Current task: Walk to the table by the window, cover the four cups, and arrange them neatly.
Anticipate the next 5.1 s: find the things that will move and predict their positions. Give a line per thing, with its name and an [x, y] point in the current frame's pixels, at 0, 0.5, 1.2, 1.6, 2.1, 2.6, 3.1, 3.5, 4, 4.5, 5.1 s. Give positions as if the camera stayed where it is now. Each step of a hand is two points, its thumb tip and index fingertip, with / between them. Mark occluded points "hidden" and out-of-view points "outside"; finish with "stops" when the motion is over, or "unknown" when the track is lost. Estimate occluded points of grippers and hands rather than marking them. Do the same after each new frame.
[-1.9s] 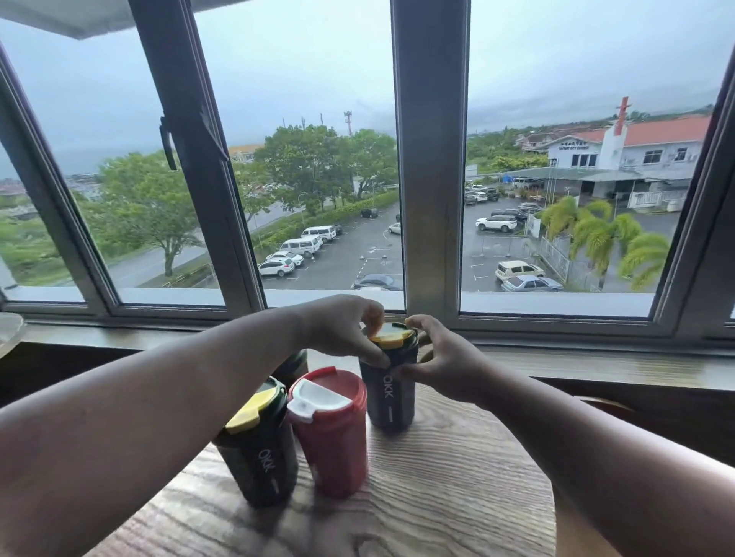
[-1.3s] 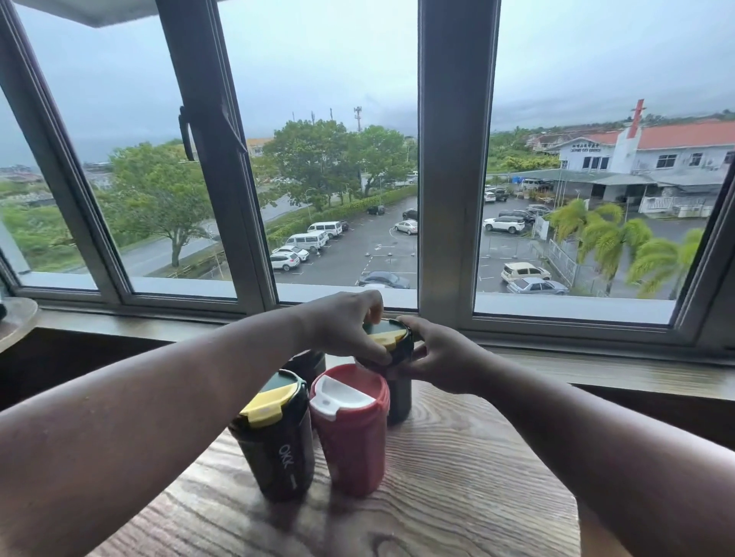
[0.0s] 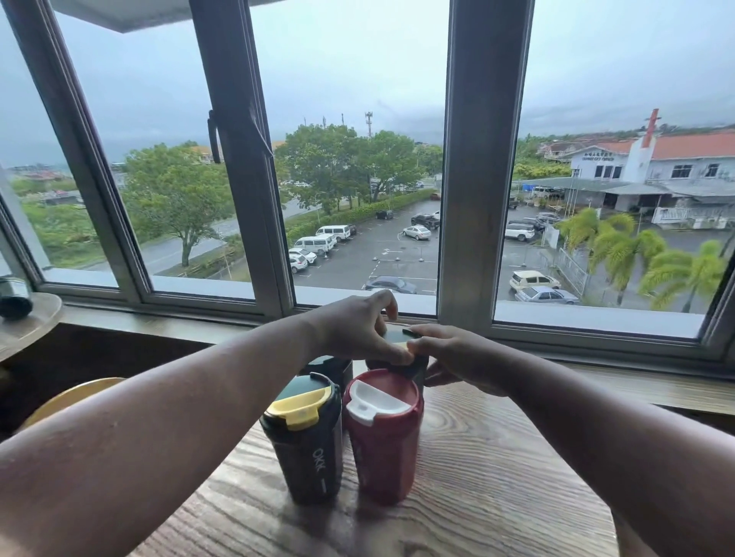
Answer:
green tumbler with yellow flap: [402, 363] [390, 360] [383, 359] stops
green tumbler with yellow flap: [332, 372] [329, 363] [326, 363] stops
left hand: [411, 360]/[398, 323] [334, 366]/[351, 336] [342, 347]/[338, 327] [334, 346]/[330, 331] [332, 336]/[329, 328] [332, 335]/[329, 329] [328, 351]/[326, 329] [324, 349]/[329, 329] [314, 334]/[308, 315] [337, 427]/[314, 355] [295, 448]/[314, 365]
right hand: [406, 345]/[394, 343] [367, 357]/[393, 344] [361, 354]/[380, 327] [371, 365]/[375, 324] [357, 361]/[382, 335] [379, 365]/[369, 330] [373, 361]/[382, 329] [377, 352]/[379, 326] [382, 333]/[388, 308] [353, 431]/[375, 371] [387, 436]/[372, 401]

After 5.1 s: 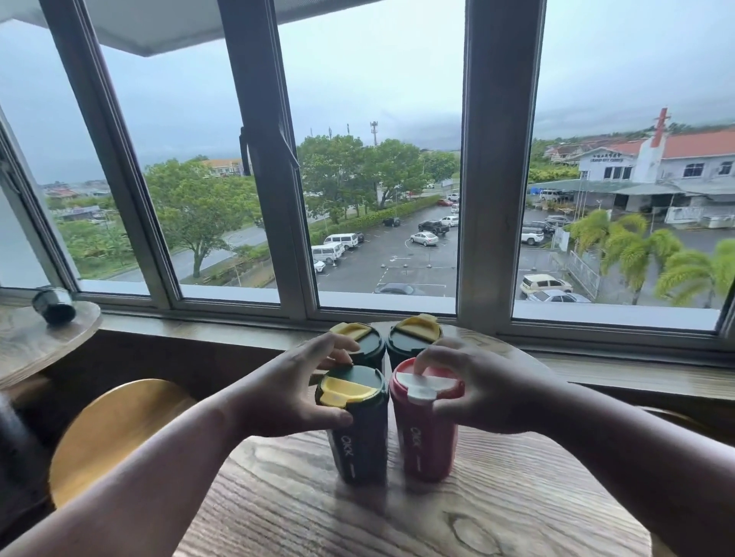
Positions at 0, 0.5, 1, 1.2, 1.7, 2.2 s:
red tumbler with white flap: [426, 420] [432, 423] [434, 424] [436, 425] [439, 421] [444, 422]
left hand: [346, 424]/[360, 351] [335, 416]/[356, 344] [332, 424]/[358, 340] [331, 421]/[359, 340] [331, 418]/[357, 343] [332, 432]/[366, 337]
right hand: [431, 411]/[413, 382] [421, 407]/[405, 383] [387, 392]/[427, 353] [395, 399]/[423, 358] [411, 404]/[420, 352] [405, 424]/[431, 357]

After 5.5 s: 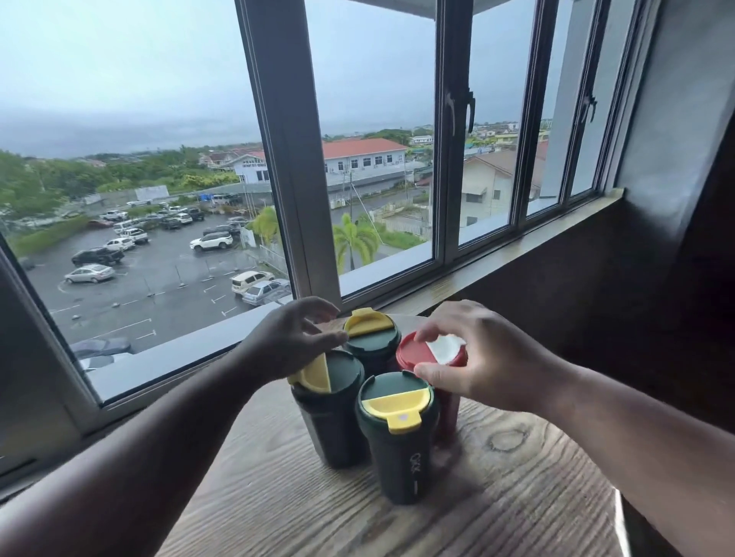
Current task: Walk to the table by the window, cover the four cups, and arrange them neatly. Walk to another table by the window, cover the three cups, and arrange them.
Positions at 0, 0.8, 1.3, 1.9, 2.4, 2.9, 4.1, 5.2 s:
red tumbler with white flap: [438, 385] [422, 343] [422, 343] [436, 380] [439, 382] [452, 396] hidden hidden
left hand: [352, 355]/[345, 319] [378, 354]/[378, 306] [352, 364]/[345, 332] [345, 416]/[331, 335] [340, 414]/[330, 333] [317, 363]/[309, 348] unknown
right hand: [414, 371]/[414, 341] [399, 448]/[381, 390] [446, 367]/[433, 327] [440, 388]/[424, 321] [435, 377]/[423, 317] [413, 337]/[394, 312] unknown

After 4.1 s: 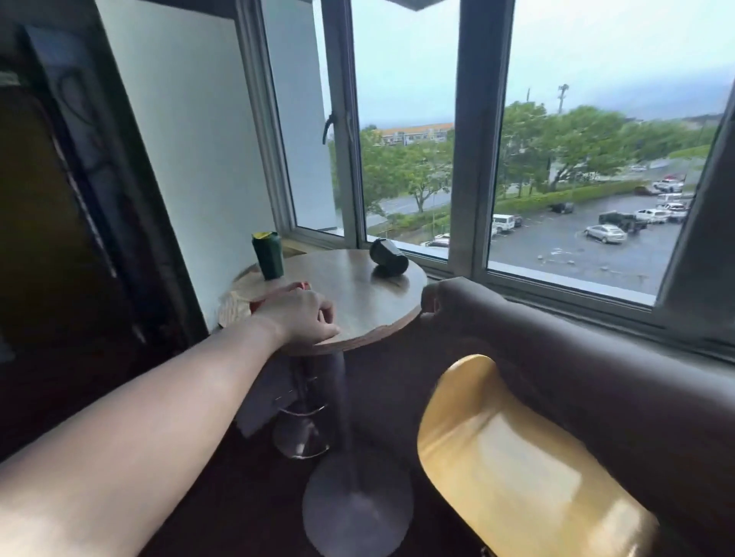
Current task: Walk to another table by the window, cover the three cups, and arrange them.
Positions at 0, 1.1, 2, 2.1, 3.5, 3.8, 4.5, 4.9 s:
red tumbler with white flap: [273, 299] [285, 297] [297, 264] [297, 266] [306, 277] stops
green tumbler with yellow flap: [269, 255] [269, 255] [269, 255] [269, 255] [278, 261] [296, 266] [308, 271] [307, 274]
left hand: [337, 328]/[325, 324] [302, 308]/[306, 281] [302, 278]/[300, 250] [302, 278]/[301, 250] [275, 250]/[272, 230] [284, 254]/[293, 232] [291, 260]/[309, 235] [295, 237]/[309, 221]
right hand: [414, 317]/[419, 312] [311, 311]/[305, 295] [299, 265]/[305, 247] [297, 266]/[306, 247] [275, 236]/[284, 245] [292, 238]/[300, 245] [306, 242]/[312, 247] [331, 236]/[339, 240]

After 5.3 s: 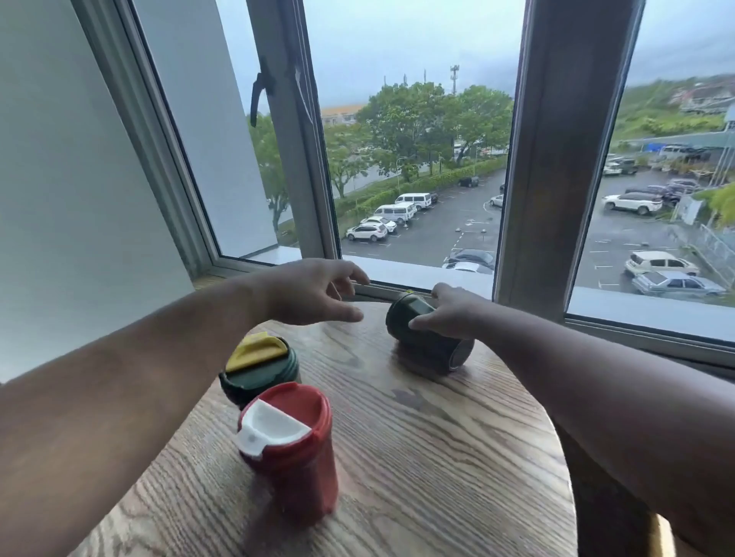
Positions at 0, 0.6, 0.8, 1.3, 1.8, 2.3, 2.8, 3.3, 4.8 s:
green tumbler with yellow flap: [260, 377] [260, 377] [260, 377] [260, 377] [260, 377] [260, 377] [260, 377] [267, 375] [278, 377]
green tumbler with yellow flap: [430, 332] [429, 328] [445, 341] [432, 371] [428, 373] [368, 388] [356, 388] [354, 388] [339, 370]
left hand: [365, 314]/[370, 283] [419, 308]/[394, 287] [430, 347]/[432, 292] [472, 351]/[417, 316] [440, 372]/[442, 322] [392, 380]/[375, 334] [351, 361]/[349, 308] [253, 407]/[288, 336] [259, 402]/[288, 321]
right hand: [411, 324]/[433, 305] [426, 360]/[428, 317] [440, 373]/[436, 324] [443, 385]/[432, 349] [437, 395]/[423, 347] [376, 405]/[369, 360] [368, 404]/[359, 331] [371, 391]/[316, 330] [349, 390]/[321, 321]

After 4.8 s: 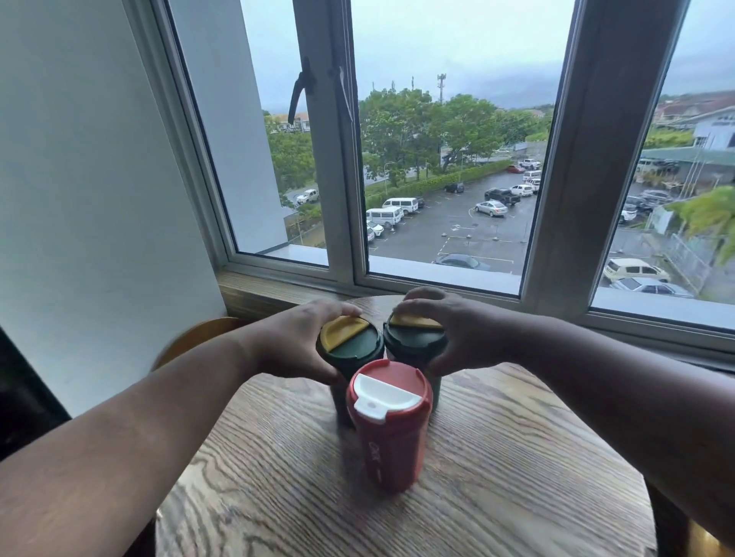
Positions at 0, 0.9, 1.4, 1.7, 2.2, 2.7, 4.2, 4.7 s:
green tumbler with yellow flap: [348, 359] [349, 359] [349, 358] [370, 334] [370, 334] [370, 334] [370, 334] [354, 353]
left hand: [345, 379]/[362, 306] [352, 367]/[363, 308] [361, 367]/[359, 308] [372, 365]/[383, 310] [408, 452]/[410, 335] [424, 446]/[412, 318] [388, 375]/[383, 296] [344, 373]/[347, 309]
right hand: [426, 369]/[393, 306] [417, 355]/[399, 303] [418, 356]/[399, 304] [421, 346]/[409, 304] [412, 424]/[408, 376] [426, 433]/[410, 376] [438, 352]/[420, 316] [435, 353]/[396, 300]

